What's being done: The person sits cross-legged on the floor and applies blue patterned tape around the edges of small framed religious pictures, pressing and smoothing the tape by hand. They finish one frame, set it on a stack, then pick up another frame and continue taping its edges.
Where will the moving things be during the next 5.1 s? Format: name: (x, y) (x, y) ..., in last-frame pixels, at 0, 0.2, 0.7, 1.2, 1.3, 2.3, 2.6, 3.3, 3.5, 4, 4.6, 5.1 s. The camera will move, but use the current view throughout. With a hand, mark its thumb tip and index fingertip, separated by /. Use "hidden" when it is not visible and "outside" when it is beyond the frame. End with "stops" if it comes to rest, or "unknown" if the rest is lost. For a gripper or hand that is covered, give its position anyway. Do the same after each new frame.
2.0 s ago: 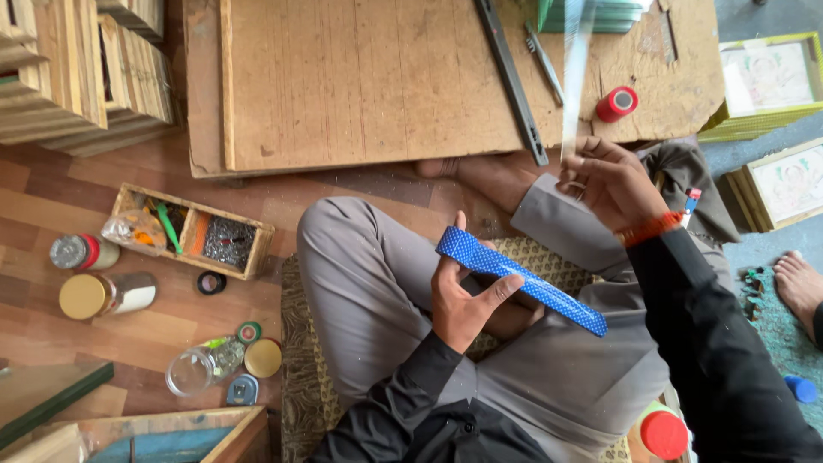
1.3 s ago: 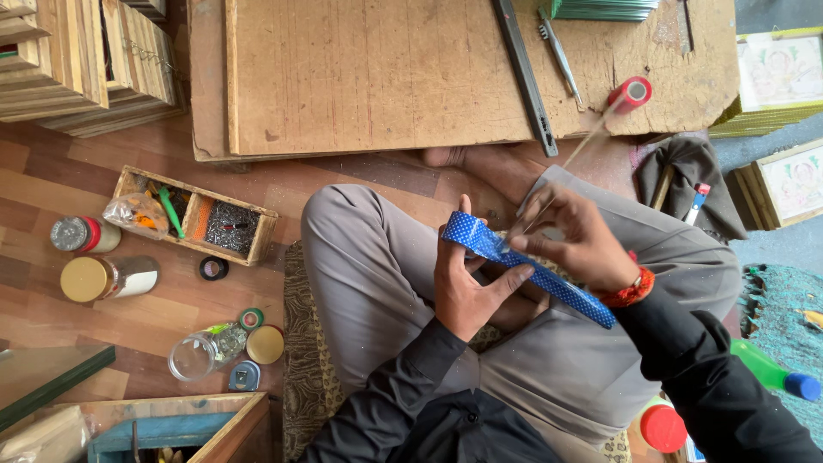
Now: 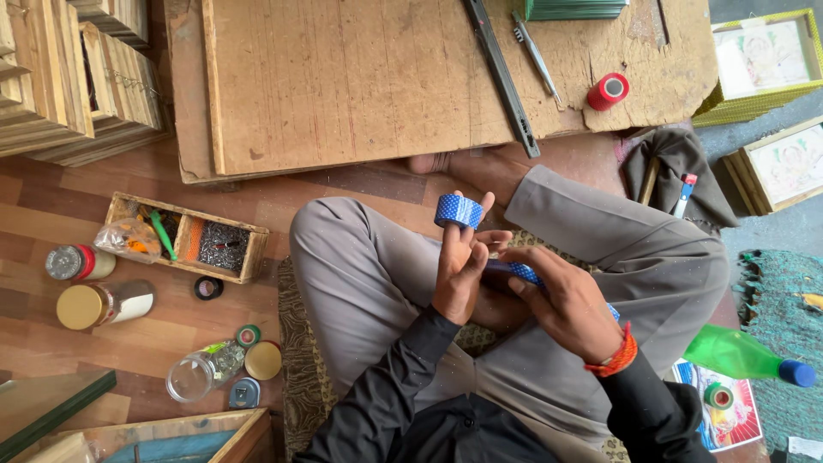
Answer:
picture frame with blue taped edges: (534, 289) (544, 288) (558, 263) (569, 275) (556, 266) outside outside stops
roll of blue patterned tape: (459, 211) (470, 211) (449, 199) (436, 189) (423, 185) (202, 159) (224, 147) (230, 136) stops
bare wooden frame with red religious picture: hidden hidden hidden hidden hidden outside outside outside outside outside (407, 72) (407, 90)
clear rectangular glass pane: outside outside outside outside outside outside outside outside outside outside outside (428, 112)
left hand: (489, 254)/(462, 191) (522, 267)/(478, 191) (526, 239)/(461, 174) (498, 224)/(448, 167) (484, 217)/(431, 166) (195, 165)/(165, 152) (209, 159)/(186, 142) (65, 80)/(22, 51) (248, 16)/outside outside (368, 126)/(372, 111) (354, 122)/(347, 98)
right hand: (514, 285)/(507, 253) (518, 279)/(515, 249) (572, 286)/(571, 260) (579, 291)/(596, 281) (564, 292)/(576, 280) outside outside (511, 148)/(506, 130) (657, 179)/(660, 165) (566, 8)/outside outside (486, 87)/(493, 70)

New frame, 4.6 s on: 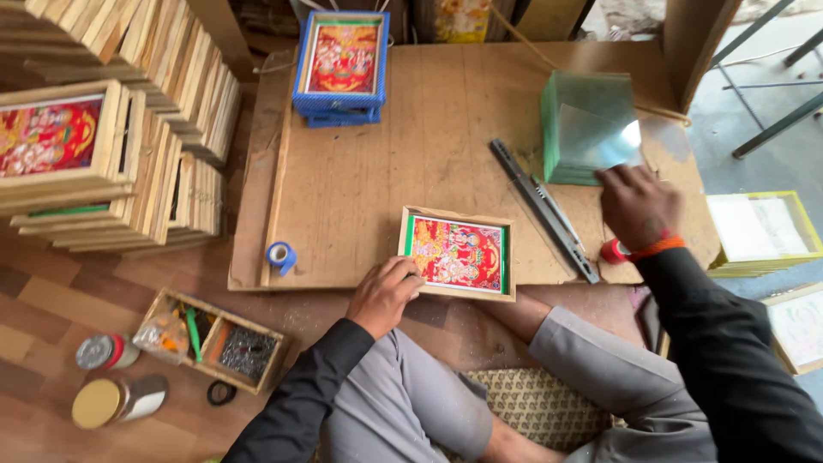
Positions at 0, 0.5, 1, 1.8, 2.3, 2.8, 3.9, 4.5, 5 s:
clear rectangular glass pane: (598, 125) (457, 250) stops
left hand: (416, 284)/(421, 273) (399, 268)/(394, 246) (407, 287)/(399, 256) (405, 280)/(395, 255) (392, 273)/(379, 232) (410, 286)/(405, 247) (407, 273)/(402, 255) stops
right hand: (605, 183)/(596, 174) (517, 256)/(523, 241) (504, 303)/(499, 287) (501, 298)/(503, 286) (519, 254)/(524, 245) (508, 281)/(509, 264) (510, 292)/(508, 280) (516, 292)/(523, 281) (515, 299)/(518, 293)

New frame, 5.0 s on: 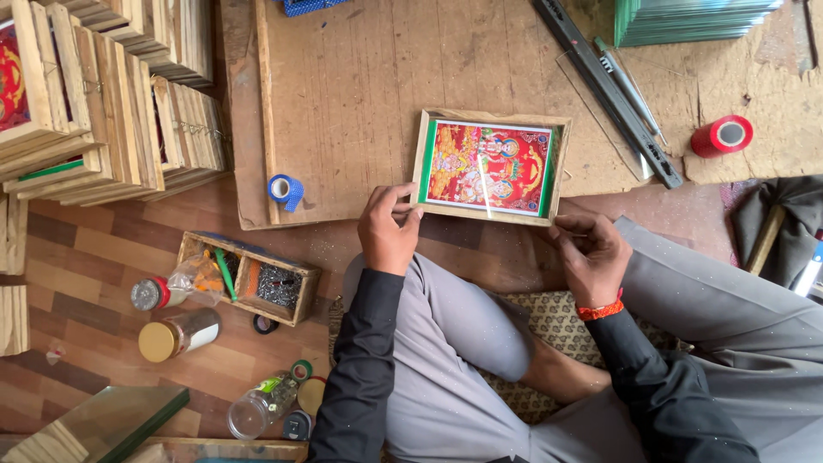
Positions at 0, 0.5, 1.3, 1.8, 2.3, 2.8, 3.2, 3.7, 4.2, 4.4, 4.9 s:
roll of blue patterned tape: (284, 190) (284, 190) (284, 190) (285, 191) (477, 253) (521, 262) (553, 262) (550, 255) (545, 254) (547, 254) (542, 240)
left hand: (419, 209)/(412, 186) (419, 210)/(413, 185) (401, 179)/(411, 155) (257, 197)/(222, 193) (456, 275)/(446, 219) (482, 245)/(472, 245) (398, 179)/(384, 189) (407, 164)/(390, 178) stops
right hand: (560, 230)/(564, 222) (554, 234)/(561, 226) (545, 247)/(561, 222) (548, 249)/(554, 240) (479, 272)/(472, 259) (515, 280)/(519, 259) (538, 273)/(536, 248) (533, 263)/(529, 232) (535, 263)/(524, 221) (533, 262)/(523, 222) (528, 250)/(524, 226)

